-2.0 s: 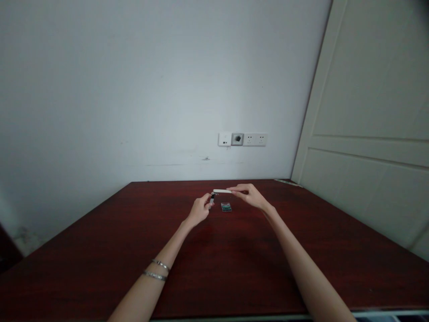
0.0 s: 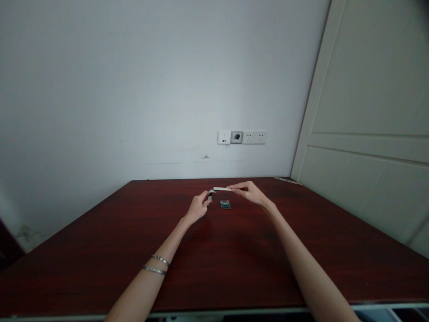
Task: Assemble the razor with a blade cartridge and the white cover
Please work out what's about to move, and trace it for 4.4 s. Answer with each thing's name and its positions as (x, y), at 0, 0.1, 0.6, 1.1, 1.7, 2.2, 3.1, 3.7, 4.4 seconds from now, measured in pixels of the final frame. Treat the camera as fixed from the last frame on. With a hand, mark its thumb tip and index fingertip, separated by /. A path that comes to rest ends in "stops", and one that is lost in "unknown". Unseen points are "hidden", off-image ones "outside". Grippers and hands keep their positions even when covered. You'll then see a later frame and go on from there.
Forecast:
white toothbrush: (231, 191) (230, 190) (226, 190) (227, 185) (224, 189) (228, 189) (229, 187) (223, 185) (231, 184)
right hand: (232, 191)/(227, 189) (231, 190)/(226, 188) (229, 190)/(223, 187) (229, 186)/(224, 183) (226, 189)/(221, 185) (229, 190)/(224, 185) (230, 188)/(225, 184) (226, 186)/(221, 181) (230, 185)/(226, 182)

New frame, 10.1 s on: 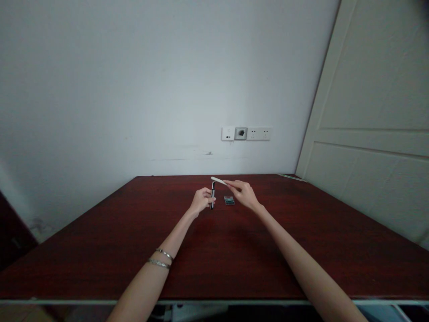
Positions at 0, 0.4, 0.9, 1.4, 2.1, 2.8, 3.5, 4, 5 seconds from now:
white toothbrush: (227, 184) (227, 187) (231, 176) (225, 194) (229, 190) (227, 201) (224, 203) (228, 195) (223, 196)
right hand: (230, 186)/(225, 180) (230, 188)/(224, 183) (233, 180)/(229, 178) (225, 190)/(224, 199) (227, 189)/(228, 199) (227, 198)/(227, 208) (225, 199)/(225, 209) (227, 196)/(226, 206) (222, 195)/(220, 205)

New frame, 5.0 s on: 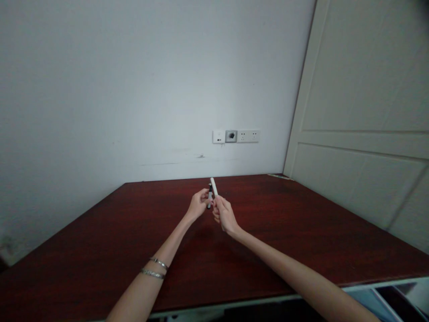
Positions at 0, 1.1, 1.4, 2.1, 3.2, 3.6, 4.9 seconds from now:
white toothbrush: (217, 199) (218, 197) (219, 195) (221, 189) (225, 188) (224, 193) (227, 185)
right hand: (216, 198)/(215, 208) (217, 196)/(216, 206) (217, 195)/(216, 204) (221, 188)/(224, 202) (225, 194)/(216, 189) (226, 197)/(217, 192) (227, 187)/(221, 180)

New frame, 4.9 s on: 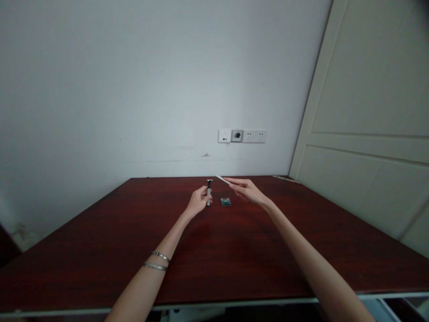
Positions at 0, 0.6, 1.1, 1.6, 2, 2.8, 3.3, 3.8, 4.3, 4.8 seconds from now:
white toothbrush: (231, 184) (224, 187) (231, 183) (225, 191) (222, 194) (222, 197) (226, 189) (228, 186) (216, 197) (221, 193)
right hand: (231, 186)/(224, 179) (224, 189)/(219, 182) (230, 186)/(225, 179) (227, 191)/(221, 182) (223, 194)/(218, 185) (223, 197)/(217, 189) (225, 192)/(220, 183) (229, 188)/(226, 178) (218, 198)/(213, 185) (221, 197)/(217, 184)

